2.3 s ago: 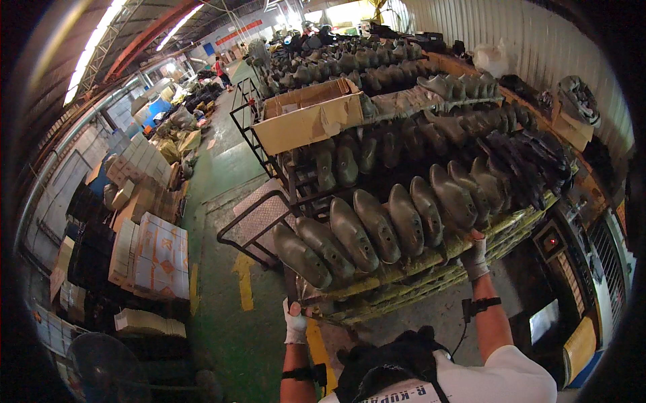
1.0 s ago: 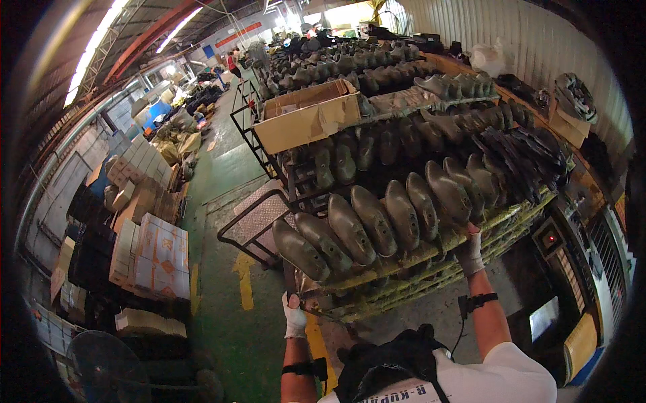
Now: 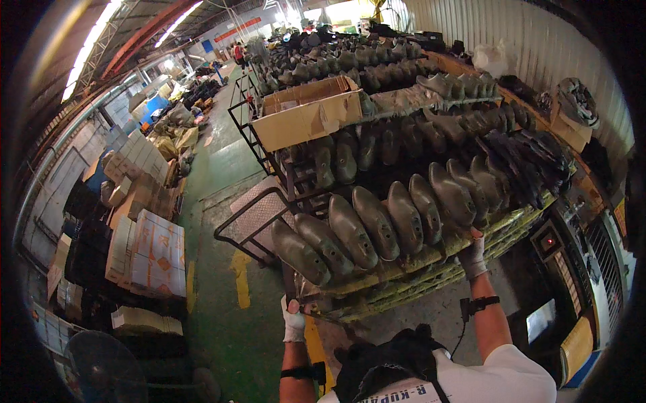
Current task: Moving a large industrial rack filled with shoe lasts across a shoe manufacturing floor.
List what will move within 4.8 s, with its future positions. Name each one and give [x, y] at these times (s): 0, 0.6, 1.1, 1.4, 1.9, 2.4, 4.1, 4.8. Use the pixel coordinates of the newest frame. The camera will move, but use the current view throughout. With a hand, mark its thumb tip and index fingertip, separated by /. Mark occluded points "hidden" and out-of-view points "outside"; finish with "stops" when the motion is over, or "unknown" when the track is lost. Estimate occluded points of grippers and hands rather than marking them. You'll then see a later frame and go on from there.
yellow metal rack of shoe lasts: [417, 248] [418, 248] [418, 248] [419, 247] [417, 246] [417, 248] [443, 243] [432, 251]
left hand: [291, 297]/[292, 290] [301, 303]/[293, 293] [290, 297]/[294, 291] [291, 295]/[293, 289] [292, 296]/[291, 289] [289, 298]/[291, 291] [274, 292]/[281, 279] [284, 294]/[292, 285]

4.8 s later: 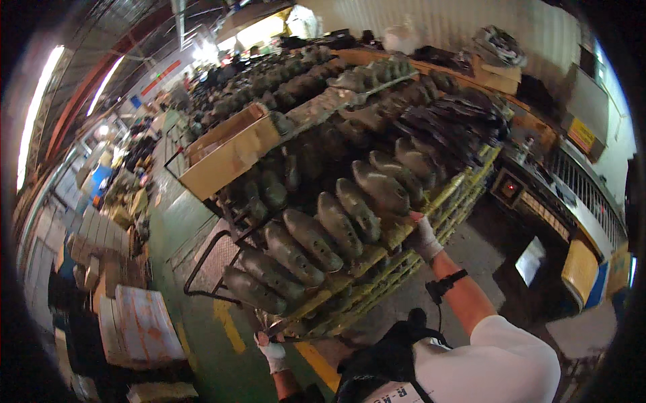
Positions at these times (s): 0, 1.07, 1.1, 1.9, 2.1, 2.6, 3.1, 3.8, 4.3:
yellow metal rack of shoe lasts: [378, 247] [368, 252] [367, 252] [361, 250] stops
left hand: [258, 332]/[263, 321] [270, 335]/[270, 330] [270, 335]/[270, 330] [261, 330]/[266, 328] [262, 329]/[267, 327] [268, 334]/[263, 326] [267, 343]/[262, 332] [270, 333]/[260, 326] [263, 331]/[263, 323]

